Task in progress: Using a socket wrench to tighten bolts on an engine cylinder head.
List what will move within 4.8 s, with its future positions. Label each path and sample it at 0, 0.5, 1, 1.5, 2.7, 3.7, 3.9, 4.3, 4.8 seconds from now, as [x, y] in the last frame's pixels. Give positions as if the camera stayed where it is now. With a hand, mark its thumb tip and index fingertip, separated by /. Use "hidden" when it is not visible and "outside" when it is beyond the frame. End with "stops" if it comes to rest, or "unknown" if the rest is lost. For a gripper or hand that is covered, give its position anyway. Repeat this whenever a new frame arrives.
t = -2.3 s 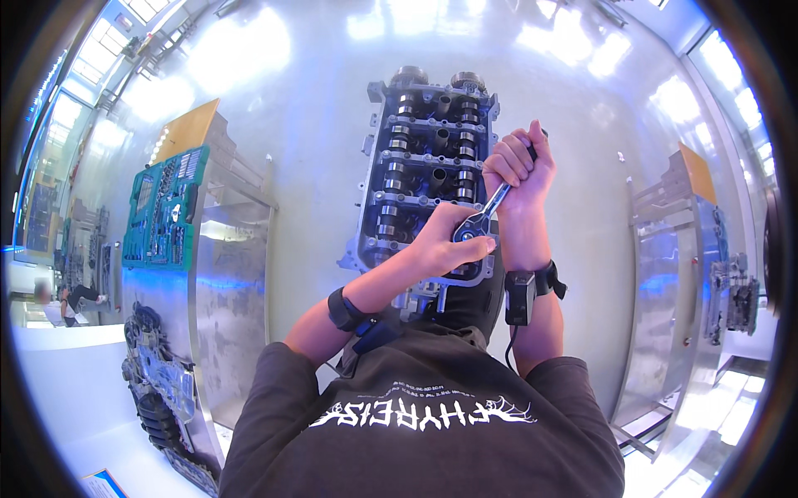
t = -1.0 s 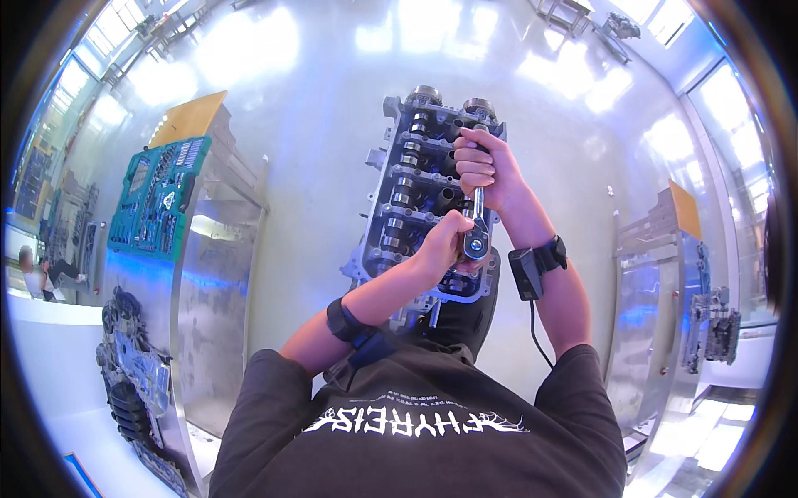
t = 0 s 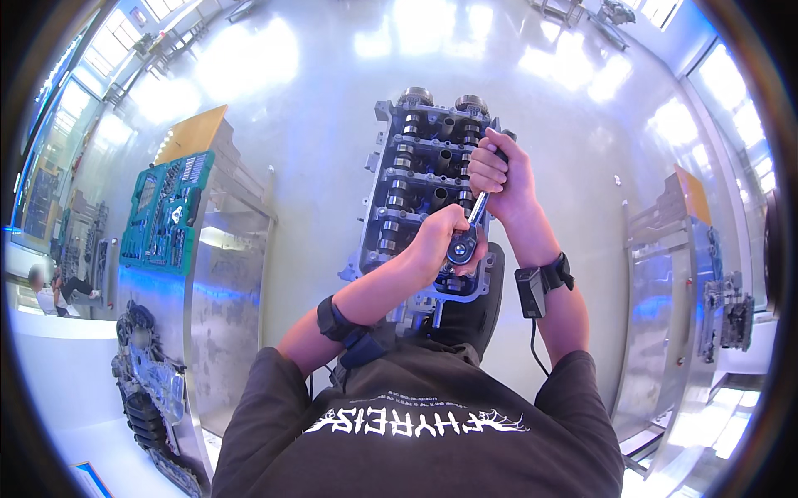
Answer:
chrome ratchet socket wrench with dark grip: [480, 204] [471, 218] [472, 223] [496, 209] [514, 225] [494, 208] [497, 241] [513, 244] [513, 234]
left hand: [463, 216]/[475, 240] [458, 238]/[477, 267] [449, 246]/[471, 262] [459, 231]/[473, 254] [486, 230]/[483, 261] [446, 199]/[440, 235] [445, 208]/[445, 247] [470, 240]/[444, 264] [474, 235]/[446, 258]

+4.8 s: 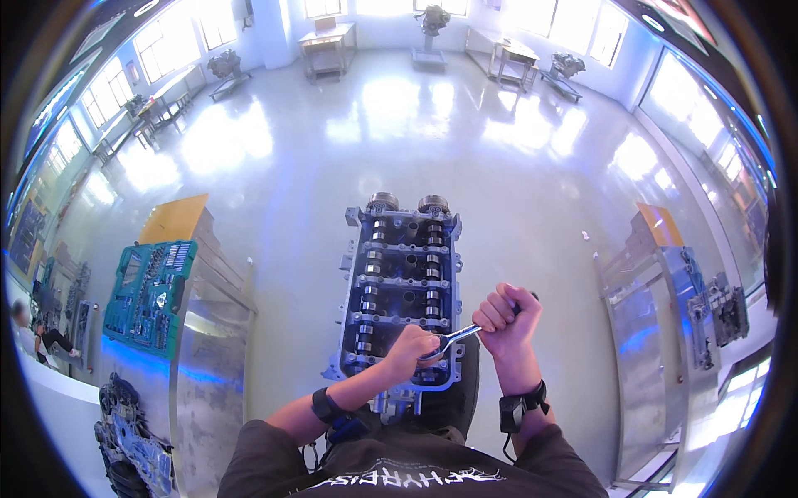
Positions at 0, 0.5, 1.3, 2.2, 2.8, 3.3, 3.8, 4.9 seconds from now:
chrome ratchet socket wrench with dark grip: [474, 329] [421, 331] [394, 305] [407, 351] [396, 355] [399, 343] [347, 308] [283, 317]
left hand: [438, 335]/[416, 356] [471, 349]/[459, 367] [355, 317]/[357, 356] [359, 324]/[369, 347] [350, 315]/[348, 345] [356, 341]/[364, 362] [385, 354]/[386, 365] [315, 350]/[314, 368]
right hand: [513, 280]/[515, 300] [366, 296]/[387, 296] [419, 228]/[431, 250] [464, 333]/[460, 350] [449, 376]/[441, 380] [461, 315]/[452, 328] [305, 274]/[319, 272] [373, 361]/[387, 357]

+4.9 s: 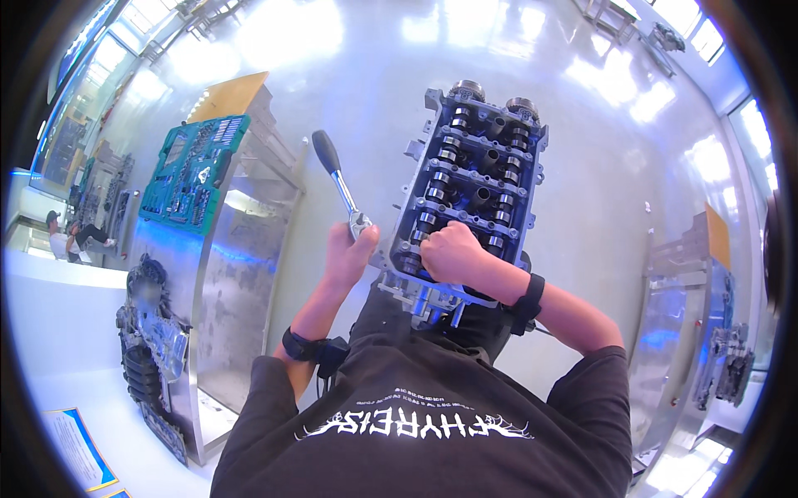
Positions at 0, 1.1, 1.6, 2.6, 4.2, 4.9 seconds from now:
chrome ratchet socket wrench with dark grip: [342, 187] [329, 343] [334, 348] [332, 343] [335, 344] [336, 361]
left hand: [370, 230]/[364, 250] [333, 316]/[332, 326] [336, 319]/[333, 329] [337, 317]/[337, 324] [342, 317]/[341, 327] [339, 318]/[339, 332]

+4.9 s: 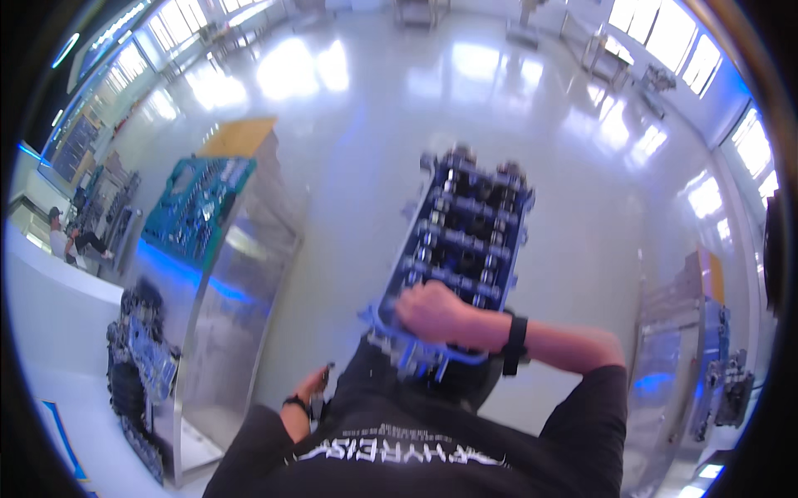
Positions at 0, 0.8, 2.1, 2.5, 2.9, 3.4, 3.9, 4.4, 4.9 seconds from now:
chrome ratchet socket wrench with dark grip: [320, 388] [328, 359] [327, 358] [323, 359] [328, 356] hidden hidden hidden hidden
right hand: [415, 299]/[420, 293] [460, 305]/[476, 310] [466, 310]/[471, 305] [467, 309]/[472, 306] [464, 310]/[469, 305] [464, 307]/[471, 303] stops

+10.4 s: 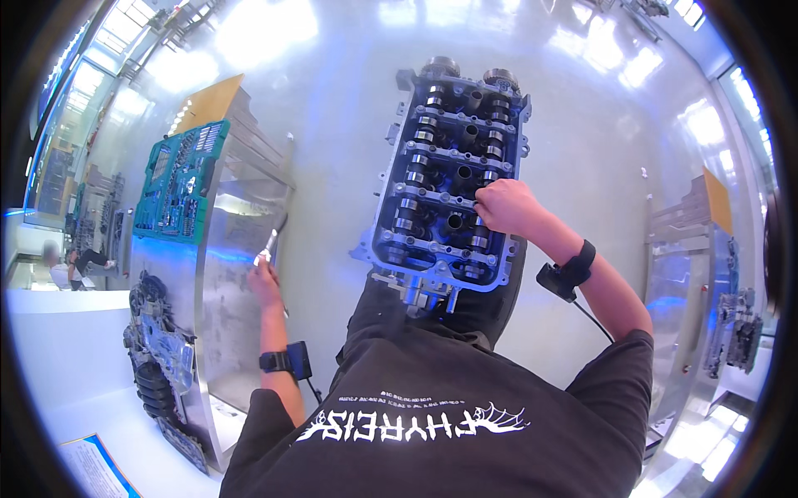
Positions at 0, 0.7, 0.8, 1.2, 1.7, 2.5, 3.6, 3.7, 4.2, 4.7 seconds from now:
chrome ratchet socket wrench with dark grip: [271, 244] [469, 171] [475, 173] [452, 211] [487, 166] [509, 154] [480, 137] [481, 137] [482, 157] [489, 160]
left hand: [261, 251]/[271, 269] [374, 123]/[381, 160] [385, 122]/[394, 158] [417, 125]/[415, 158] [413, 150]/[412, 172] [437, 126]/[430, 161] [400, 131]/[404, 170] [394, 131]/[402, 170] [392, 132]/[404, 170] [446, 136]/[443, 177]
right hand: [482, 204]/[491, 204] [503, 189]/[494, 147] [505, 198]/[500, 153] [462, 261]/[464, 219] [551, 139]/[538, 156] [565, 124]/[560, 147] [543, 91]/[544, 117] [545, 93]/[546, 120] [559, 127]/[556, 150] [481, 150]/[478, 142]

